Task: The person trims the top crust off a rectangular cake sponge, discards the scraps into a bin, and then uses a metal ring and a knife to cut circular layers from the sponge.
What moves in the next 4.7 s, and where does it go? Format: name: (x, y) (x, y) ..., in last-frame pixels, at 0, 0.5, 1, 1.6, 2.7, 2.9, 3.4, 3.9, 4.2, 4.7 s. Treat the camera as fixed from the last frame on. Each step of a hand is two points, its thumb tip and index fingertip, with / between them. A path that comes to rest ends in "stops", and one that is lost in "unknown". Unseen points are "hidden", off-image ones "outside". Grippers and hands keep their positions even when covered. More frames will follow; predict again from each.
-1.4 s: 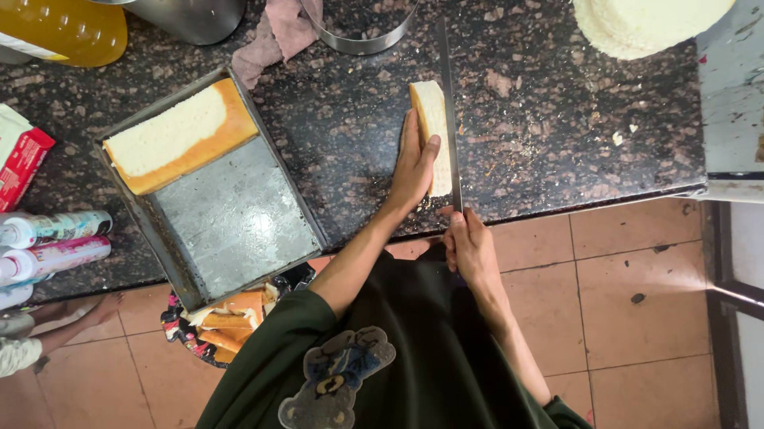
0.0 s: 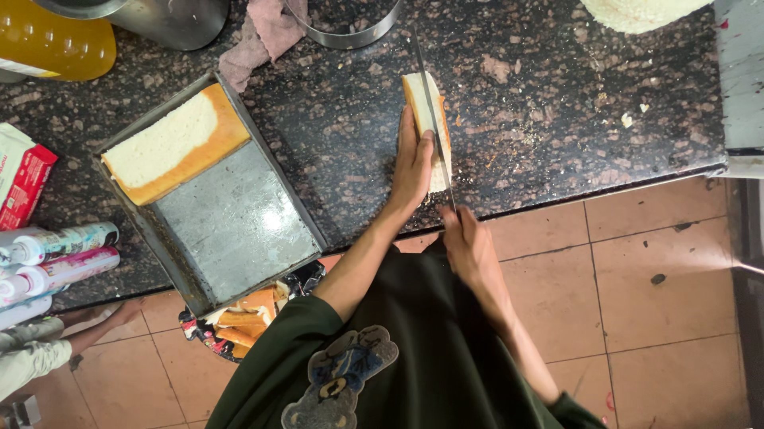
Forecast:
long serrated knife: (437, 137) (432, 117) (430, 114) (431, 119) (435, 152) (434, 148) (439, 196) (541, 111) (539, 80) (566, 74)
semicircular sponge cake piece: hidden hidden (442, 129) (442, 129) (442, 129) (442, 129) (442, 129) (442, 129) (442, 129) (473, 121)
left hand: (427, 134)/(408, 108) (426, 135)/(408, 109) (426, 133)/(408, 108) (428, 133)/(408, 108) (425, 136)/(408, 115) (425, 137)/(408, 115) (419, 137)/(408, 112) (387, 138)/(397, 125) (404, 145)/(397, 128) (410, 149)/(396, 124)
right hand: (449, 213)/(443, 222) (444, 192)/(445, 213) (443, 188)/(446, 205) (440, 201)/(445, 204) (445, 212)/(449, 227) (442, 210)/(446, 222) (448, 239)/(449, 250) (530, 177)/(535, 192) (536, 156)/(555, 154) (485, 118)/(499, 96)

